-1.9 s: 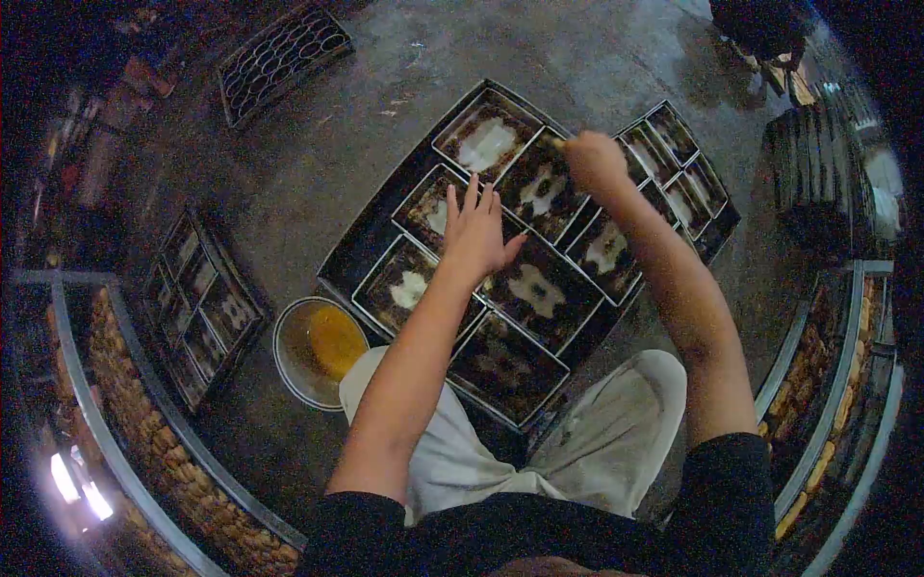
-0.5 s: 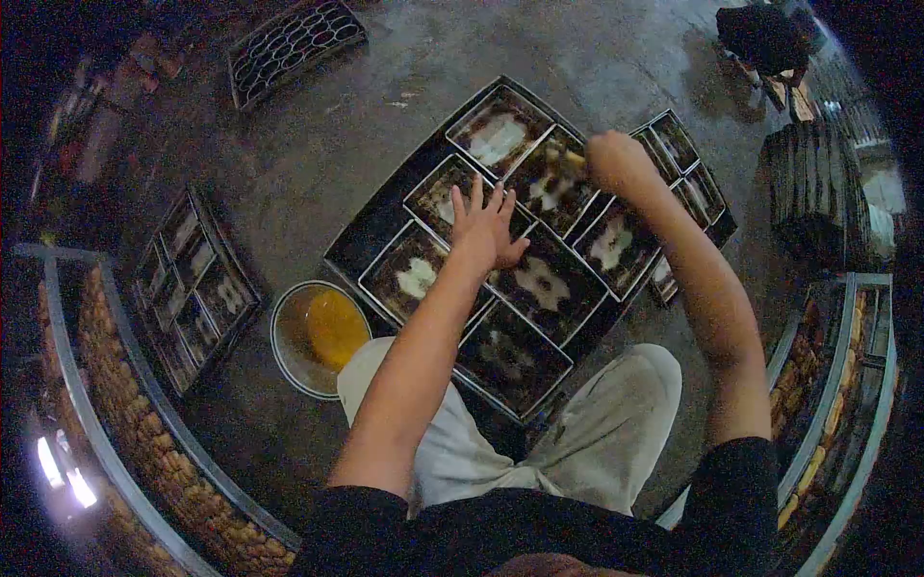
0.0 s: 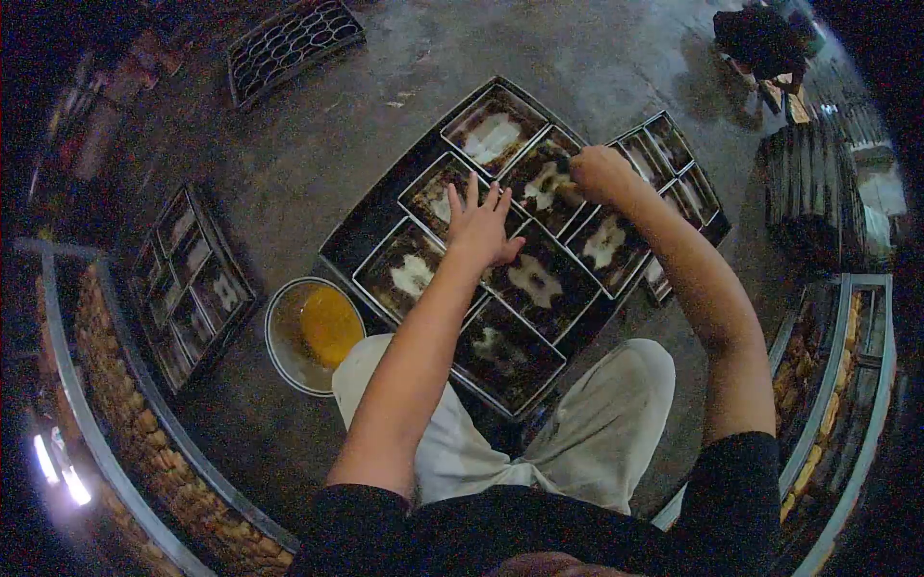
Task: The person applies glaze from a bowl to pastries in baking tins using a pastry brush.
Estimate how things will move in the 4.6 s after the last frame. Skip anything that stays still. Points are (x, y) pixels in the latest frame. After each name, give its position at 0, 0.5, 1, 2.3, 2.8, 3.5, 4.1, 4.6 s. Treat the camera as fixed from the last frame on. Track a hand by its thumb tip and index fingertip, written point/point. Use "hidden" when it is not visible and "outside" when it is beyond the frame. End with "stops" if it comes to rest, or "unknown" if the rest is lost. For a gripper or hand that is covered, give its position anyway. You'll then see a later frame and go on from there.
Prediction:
yellow pastry brush: (569, 176) (545, 188) (560, 150) (306, 309) (328, 337) (330, 327) (459, 196) (484, 229)
right hand: (578, 184)/(587, 178) (561, 189)/(567, 185) (573, 165)/(576, 163) (329, 314)/(345, 305) (326, 336)/(329, 323) (351, 329)/(364, 331) (472, 195)/(497, 194) (501, 219)/(509, 211)

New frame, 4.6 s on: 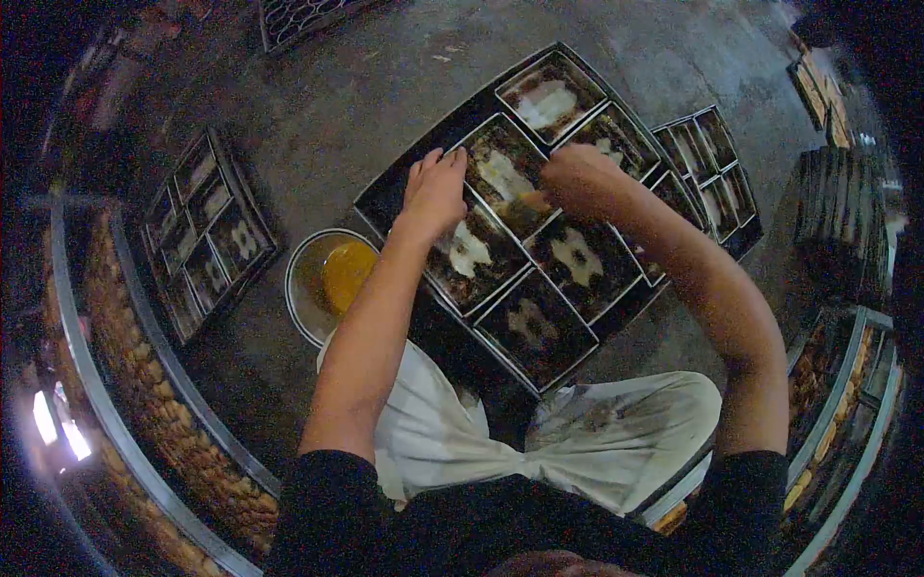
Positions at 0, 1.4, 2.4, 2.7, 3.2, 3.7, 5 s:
yellow pastry brush: (536, 199) (517, 151) (516, 157) (518, 155) (364, 329) (364, 313) (550, 93)
left hand: (452, 193)/(459, 150) (470, 171)/(448, 133) (469, 174)/(451, 135) (479, 189)/(460, 145) (346, 414)/(340, 394) (292, 374)/(294, 360) (554, 130)/(512, 65)
right hand: (556, 190)/(564, 183) (535, 145)/(543, 143) (528, 150)/(538, 145) (533, 173)/(543, 178) (380, 348)/(394, 351) (362, 325)/(373, 328) (565, 97)/(567, 100)

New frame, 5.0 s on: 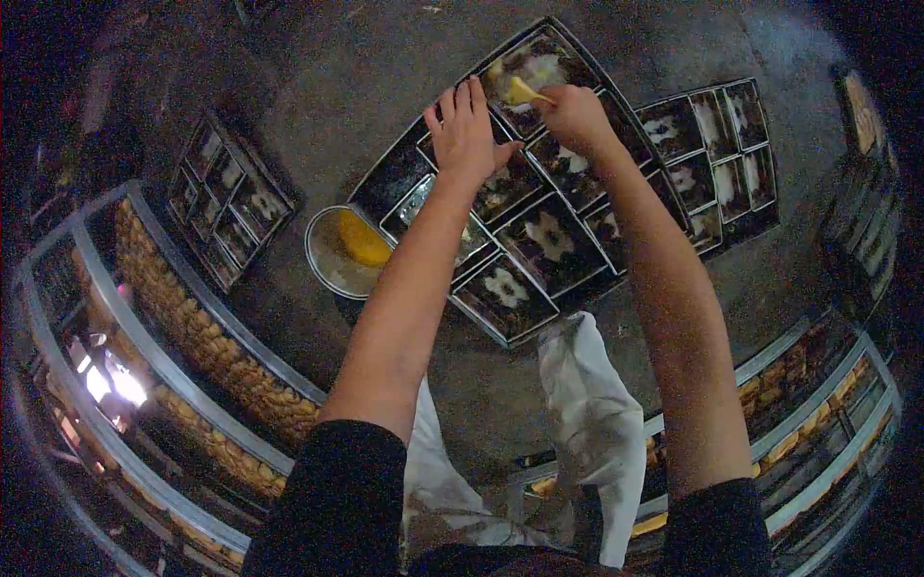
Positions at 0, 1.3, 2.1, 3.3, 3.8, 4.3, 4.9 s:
yellow pastry brush: (524, 92) (519, 86) (513, 107) (529, 110) (628, 81) (627, 88) (625, 91)
left hand: (519, 142)/(474, 76) (514, 145)/(464, 77) (519, 134)/(468, 74) (520, 143)/(469, 78) (461, 181)/(412, 152) (430, 274)/(417, 269) (429, 275)/(417, 273)
right hand: (538, 100)/(545, 96) (534, 94)/(540, 93) (526, 125)/(535, 123) (551, 129)/(554, 127) (635, 119)/(641, 121) stops

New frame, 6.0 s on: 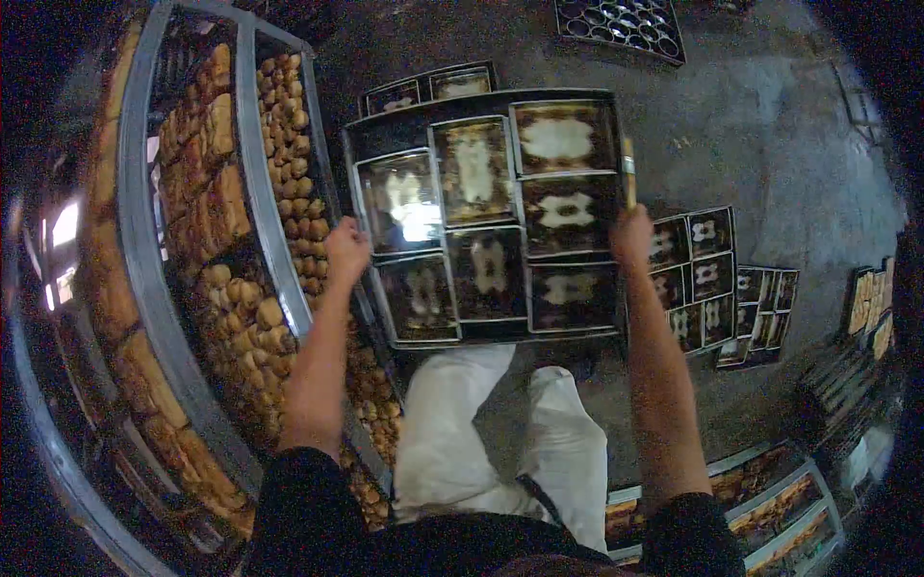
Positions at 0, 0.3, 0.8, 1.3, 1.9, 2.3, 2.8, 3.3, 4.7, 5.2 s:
yellow pastry brush: (630, 176) (569, 136) (545, 110) (557, 132) (631, 285) (629, 314) (604, 288) (612, 297) (674, 343) (658, 337)
black tray of six baking tins: (485, 219) (459, 174) (455, 144) (466, 148) stops
left hand: (360, 235)/(354, 228) (364, 184)/(357, 177) (373, 155)/(370, 152) (395, 165)/(373, 159) (574, 279)/(567, 268) (605, 332)/(601, 323) (595, 299)/(594, 286) (627, 282)/(631, 267) (646, 331)/(649, 322) (642, 327)/(649, 317)
right hand: (623, 211)/(629, 215) (566, 164)/(574, 167) (539, 128)/(547, 132) (551, 146)/(558, 152) (627, 301)/(627, 304) (629, 331)/(629, 333) (606, 297)/(604, 297) (612, 307)/(612, 305) (672, 346)/(671, 347) (664, 345)/(666, 345)

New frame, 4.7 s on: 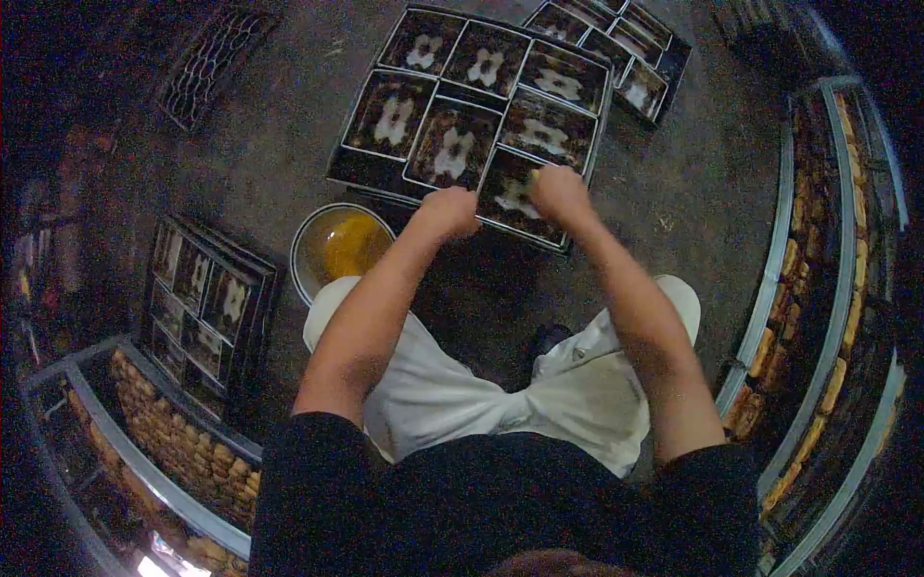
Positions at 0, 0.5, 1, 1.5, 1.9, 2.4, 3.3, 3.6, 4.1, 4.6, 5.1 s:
yellow pastry brush: (534, 177) (520, 204) (498, 190) (554, 196) (549, 178) (515, 171) (397, 233) (357, 268) (377, 253) (428, 202) (457, 153)
left hand: (473, 225)/(466, 211) (465, 229)/(465, 206) (469, 231)/(466, 211) (470, 225)/(464, 217) (470, 229)/(464, 220) (468, 235)/(467, 219) (339, 257)/(344, 237) (319, 272)/(310, 252) (303, 220)/(289, 200) (343, 162)/(342, 151) (383, 167)/(378, 161)
right hand: (536, 184)/(545, 188) (539, 200)/(547, 196) (515, 193)/(525, 188) (560, 204)/(565, 200) (556, 186)/(565, 184) (538, 186)/(537, 182) (426, 235)/(433, 231) (367, 268)/(373, 263) (403, 247)/(411, 244) (468, 203)/(467, 210) (480, 143)/(490, 143)

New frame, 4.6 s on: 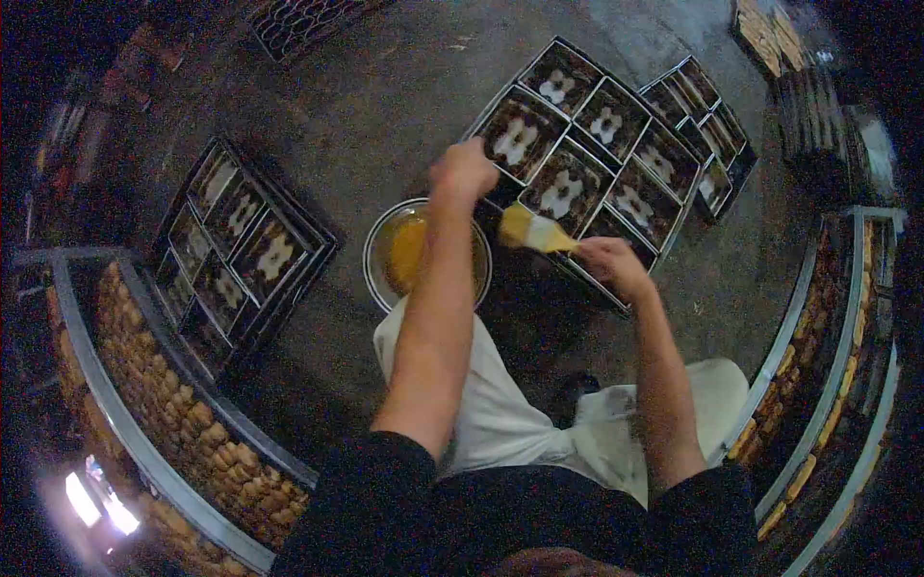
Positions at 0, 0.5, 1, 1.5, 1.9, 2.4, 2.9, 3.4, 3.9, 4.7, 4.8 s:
yellow pastry brush: (546, 235) (572, 198) (563, 207) (574, 212) (573, 221) (557, 193) (591, 179) (574, 154) (593, 156) (446, 269) (448, 273)
left hand: (482, 165)/(479, 153) (512, 186)/(504, 177) (516, 192)/(512, 188) (517, 195)/(513, 191) (517, 194)/(514, 190) (520, 193)/(516, 191) (517, 191)/(514, 188) (517, 194)/(514, 193) (523, 208)/(514, 191) (390, 242)/(392, 221) (381, 251)/(378, 225)
right hand: (585, 251)/(577, 255) (598, 198)/(603, 200) (587, 213)/(585, 211) (597, 212)/(602, 213) (592, 217)/(596, 215) (572, 202)/(575, 196) (604, 182)/(604, 183) (581, 166)/(591, 167) (597, 172)/(603, 174) (455, 268)/(464, 264) (454, 271)/(463, 266)

